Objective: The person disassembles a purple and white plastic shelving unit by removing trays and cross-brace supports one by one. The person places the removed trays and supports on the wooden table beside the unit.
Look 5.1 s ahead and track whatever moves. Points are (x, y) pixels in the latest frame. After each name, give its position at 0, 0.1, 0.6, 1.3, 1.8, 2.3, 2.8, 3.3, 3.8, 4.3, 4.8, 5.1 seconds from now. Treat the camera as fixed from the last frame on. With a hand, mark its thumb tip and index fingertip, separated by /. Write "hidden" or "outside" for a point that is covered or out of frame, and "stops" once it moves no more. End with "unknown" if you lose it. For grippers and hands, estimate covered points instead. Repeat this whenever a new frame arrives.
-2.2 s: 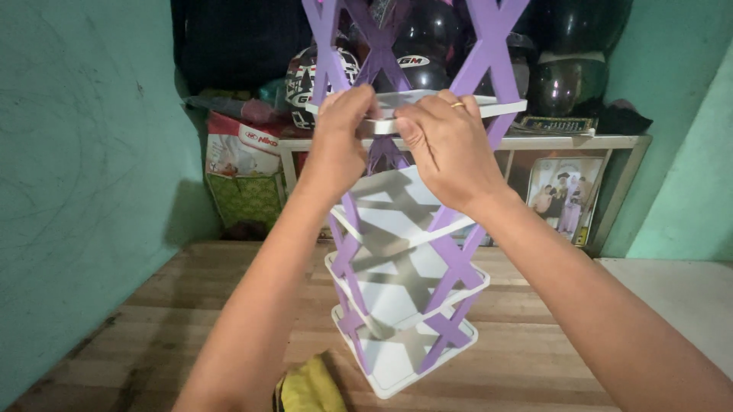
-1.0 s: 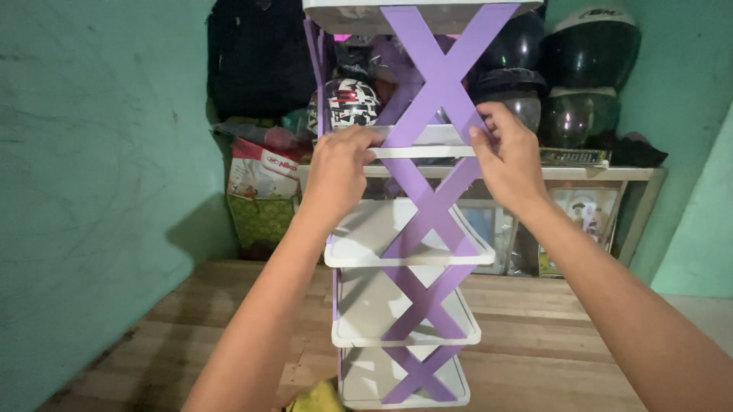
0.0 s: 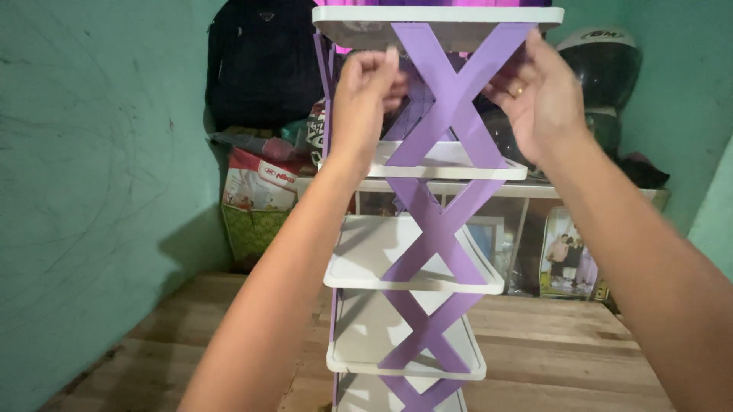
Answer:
white square tray: (438, 25) (439, 22) (453, 26) (374, 40) (371, 49) (460, 28) (418, 25) (347, 20) (290, 194) (230, 332) (189, 375) (202, 390)
left hand: (390, 58)/(393, 67) (391, 20)/(403, 44) outside/(422, 11) (425, 7)/(440, 29) (425, 7)/(438, 22) (416, 2)/(420, 10) outside (297, 80)/(304, 72) (200, 300)/(211, 260) (130, 382)/(152, 347) outside outside
right hand: (537, 34)/(501, 43) (544, 10)/(503, 24) outside/(503, 20) (525, 5)/(504, 34) (528, 1)/(509, 35) (541, 1)/(517, 22) outside (530, 29)/(500, 16) (450, 202)/(440, 166) (345, 278)/(338, 247) (312, 372)/(307, 349) outside/(288, 406)

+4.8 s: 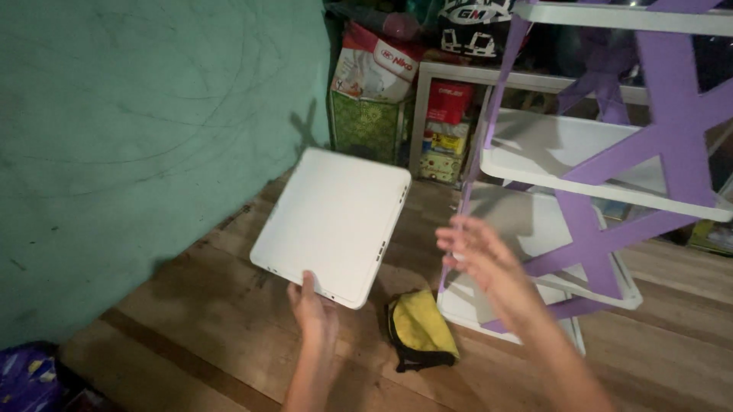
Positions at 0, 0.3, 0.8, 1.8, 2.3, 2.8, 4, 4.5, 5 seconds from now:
white square tray: (334, 223) (337, 239) (345, 251) (347, 256) (351, 251) stops
left hand: (306, 270)/(301, 264) (319, 281)/(307, 280) (333, 286)/(319, 285) (297, 284)/(281, 272) (306, 276)/(286, 265) (390, 254)/(383, 236) outside (713, 1)/(668, 2) outside
right hand: (461, 244)/(453, 223) (404, 293)/(407, 272) (366, 319)/(387, 279) (387, 326)/(381, 296) (396, 314)/(400, 284) (490, 274)/(494, 244) outside outside outside

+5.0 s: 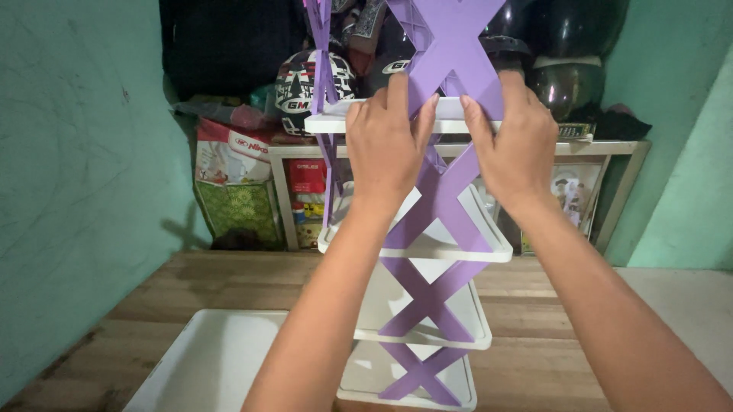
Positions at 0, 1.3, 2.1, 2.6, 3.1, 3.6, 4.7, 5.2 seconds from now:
left hand: (435, 98)/(405, 79) (428, 90)/(399, 86) (406, 89)/(394, 97) (406, 85)/(392, 93) (404, 84)/(395, 83) (407, 72)/(396, 75) (448, 78)/(414, 61) (448, 75)/(414, 57)
right hand: (464, 99)/(491, 85) (459, 91)/(494, 81) (408, 111)/(416, 121) (410, 102)/(416, 128) (413, 98)/(417, 129) (412, 110)/(414, 115) (506, 99)/(496, 109) (517, 85)/(502, 97)

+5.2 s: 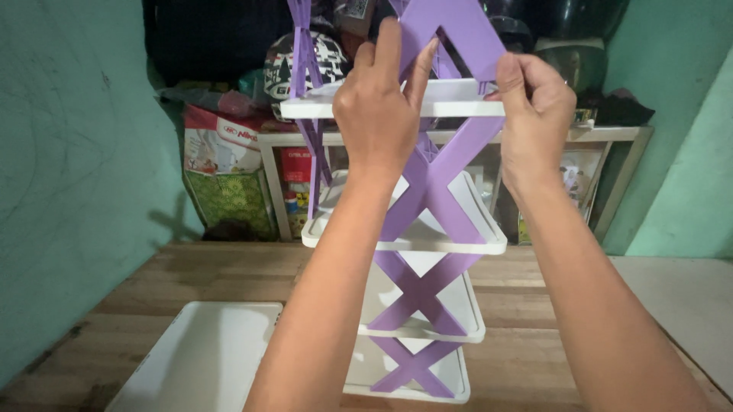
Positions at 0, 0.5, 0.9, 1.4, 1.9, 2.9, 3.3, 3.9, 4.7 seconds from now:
purple X-shaped brace: (447, 9) (458, 2) (463, 5) (549, 89) (604, 275) (588, 356) (586, 363) (583, 366) (573, 400)
left hand: (434, 49)/(397, 28) (426, 77)/(377, 18) (431, 80)/(396, 36) (471, 170)/(442, 131) (526, 320)/(511, 289) outside/(557, 384) outside/(553, 389) outside/(555, 390) (492, 351)/(492, 328)
right hand: (506, 60)/(492, 74) (522, 58)/(497, 77) (527, 58)/(500, 74) (587, 160)/(563, 158) (621, 336)/(607, 310) (619, 410)/(626, 388) outside/(628, 392) outside/(632, 397) (532, 351)/(536, 323)

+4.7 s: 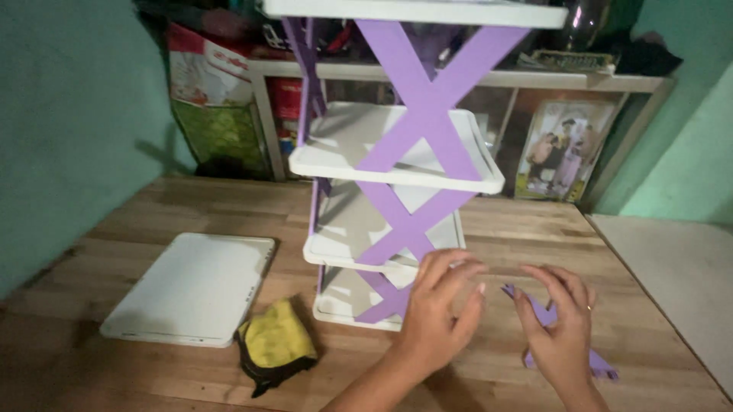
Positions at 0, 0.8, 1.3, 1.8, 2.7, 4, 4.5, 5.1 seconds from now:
purple and white shelving unit: (395, 154) (396, 155) (414, 151) (407, 153) (405, 153) (390, 151) stops
left hand: (478, 292)/(481, 270) (327, 182)/(307, 159) (378, 206)/(366, 166) (444, 225)/(442, 174) (354, 151)/(333, 128) (367, 88)/(318, 38) outside outside
right hand: (518, 297)/(527, 271) (372, 217)/(374, 163) (428, 205)/(439, 153) (473, 189)/(488, 135) (394, 179)/(404, 142) (471, 64)/(502, 24) outside outside

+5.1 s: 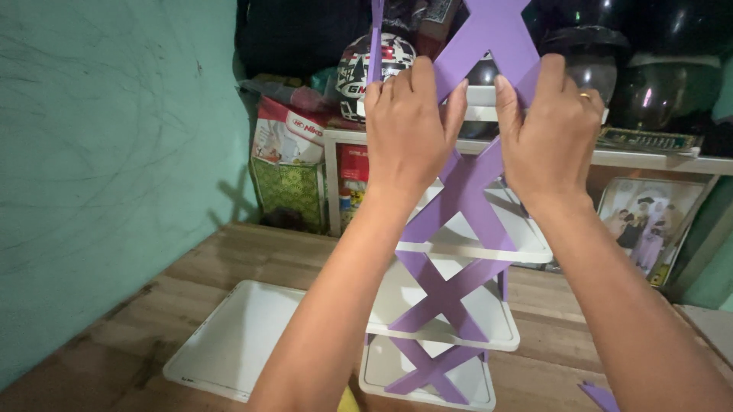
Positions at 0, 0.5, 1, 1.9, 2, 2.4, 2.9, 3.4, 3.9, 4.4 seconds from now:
purple X-shaped brace: (599, 397) (599, 397) (599, 397) (599, 397) (599, 397) (599, 397) (599, 397) (599, 397) (599, 397) outside
purple X-shaped brace: (494, 21) (491, 25) (494, 21) (490, 18) (490, 20) (498, 29) (523, 20) (523, 230) (563, 379) (610, 403)
left hand: (464, 83)/(429, 76) (469, 76)/(429, 68) (471, 65)/(425, 56) (452, 72)/(413, 57) (451, 74)/(412, 57) (455, 78)/(418, 68) (470, 117)/(427, 100) (476, 295)/(443, 262) outside/(496, 392) outside
right hand: (503, 84)/(538, 81) (498, 81)/(539, 71) (505, 72)/(556, 49) (509, 83)/(550, 46) (511, 83)/(555, 45) (507, 83)/(554, 52) (532, 115)/(577, 86) (528, 297)/(572, 273) outside/(642, 406) outside

